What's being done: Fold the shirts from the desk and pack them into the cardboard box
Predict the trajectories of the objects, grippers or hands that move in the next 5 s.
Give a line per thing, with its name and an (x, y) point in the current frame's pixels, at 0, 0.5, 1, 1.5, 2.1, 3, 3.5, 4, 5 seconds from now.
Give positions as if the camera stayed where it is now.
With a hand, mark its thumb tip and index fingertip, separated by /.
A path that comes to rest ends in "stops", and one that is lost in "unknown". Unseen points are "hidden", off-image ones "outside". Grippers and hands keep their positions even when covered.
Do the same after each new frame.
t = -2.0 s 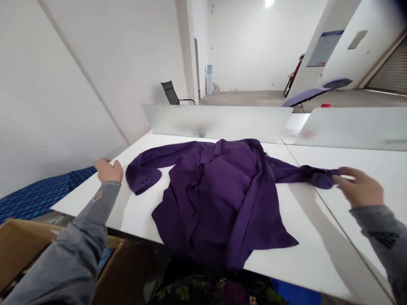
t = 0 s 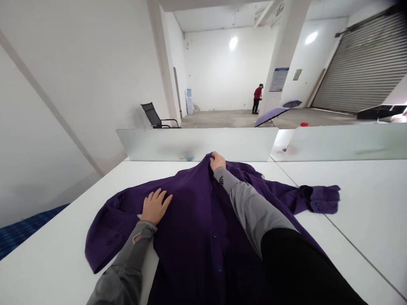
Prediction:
purple button-up shirt: (213, 229) (215, 227) (214, 233) (222, 247) (228, 265) (235, 265) (232, 260) (231, 259) (217, 226)
left hand: (167, 199)/(168, 194) (167, 201)/(166, 192) (167, 201)/(165, 191) (178, 214)/(176, 205) outside outside outside/(156, 293) (151, 260)/(152, 256) (177, 173)/(176, 171)
right hand: (210, 160)/(208, 157) (244, 176)/(240, 173) (261, 178)/(258, 174) outside/(335, 294) outside outside outside outside (242, 180)/(239, 175)

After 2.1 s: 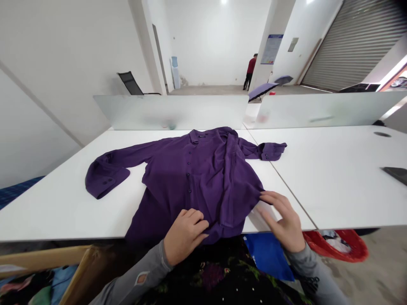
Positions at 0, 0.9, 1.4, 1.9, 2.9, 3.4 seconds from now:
left hand: (207, 232)/(207, 228) (202, 233)/(205, 239) (153, 206)/(147, 200) (141, 182)/(142, 183) (162, 136)/(161, 135) (184, 158)/(183, 149)
right hand: (260, 208)/(259, 197) (321, 195)/(321, 193) (321, 208)/(317, 206) (309, 189)/(304, 181) (218, 142)/(217, 139) (225, 142)/(223, 140)

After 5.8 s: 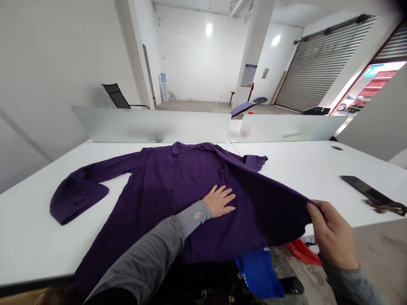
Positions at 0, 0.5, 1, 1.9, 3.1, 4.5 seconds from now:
purple button-up shirt: (184, 195) (181, 195) (180, 201) (178, 198) (180, 198) (186, 185)
left hand: (235, 210)/(236, 197) (213, 200)/(213, 195) (197, 185)/(199, 187) (207, 200)/(194, 178) unknown
right hand: (306, 207)/(302, 207) (216, 270)/(212, 271) (215, 276)/(204, 275) (208, 275)/(191, 283) (190, 289)/(192, 293) (220, 158)/(219, 157)

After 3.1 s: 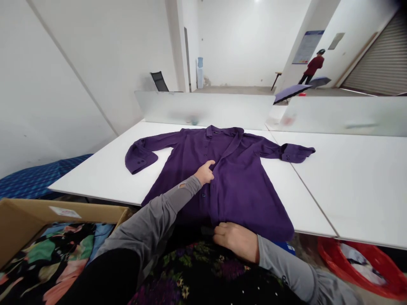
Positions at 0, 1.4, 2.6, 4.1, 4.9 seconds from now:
purple button-up shirt: (213, 174) (218, 165) (216, 164) (215, 170) (214, 168)
right hand: (217, 242)/(218, 246) (256, 145)/(254, 144) (249, 148)/(246, 148) (245, 150)/(243, 148) (244, 147)/(247, 144)

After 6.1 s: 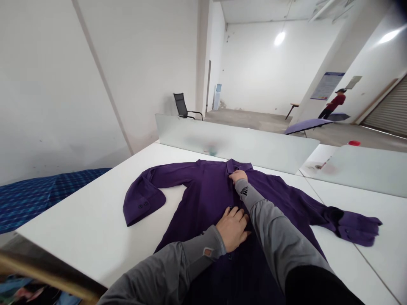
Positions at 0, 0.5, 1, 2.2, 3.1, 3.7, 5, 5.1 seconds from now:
purple button-up shirt: (232, 222) (235, 225) (234, 233) (243, 251) (241, 257) (243, 269) (240, 242) (240, 242)
left hand: (253, 234)/(251, 216) (244, 220)/(246, 216) (232, 272)/(224, 272) (231, 297)/(231, 301) outside outside outside/(226, 300) outside/(227, 301)
right hand: (231, 174)/(232, 175) (238, 178)/(240, 177) (239, 239)/(238, 221) outside/(229, 297) outside outside (256, 256)/(253, 260) (248, 226)/(246, 231)

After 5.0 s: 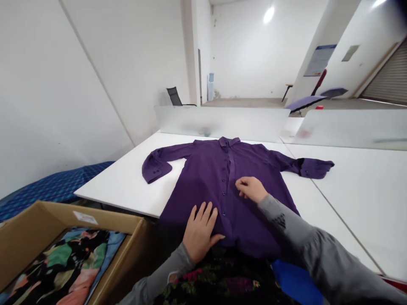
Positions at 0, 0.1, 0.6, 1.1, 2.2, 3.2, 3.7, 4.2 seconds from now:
purple button-up shirt: (228, 185) (228, 185) (228, 184) (229, 185) (228, 178) (228, 186) (228, 185) (229, 173)
left hand: (224, 235)/(218, 210) (223, 235)/(218, 210) (223, 241)/(224, 214) (231, 218)/(233, 207) (236, 218)/(244, 207) (237, 224)/(245, 204) (233, 223)/(245, 205) (240, 222)/(245, 203)
right hand: (237, 187)/(236, 190) (233, 175)/(232, 178) (229, 162)/(228, 161) (229, 162)/(230, 165) (229, 148)/(225, 146) (304, 167)/(307, 164) (390, 154)/(392, 147) (234, 105)/(229, 105)

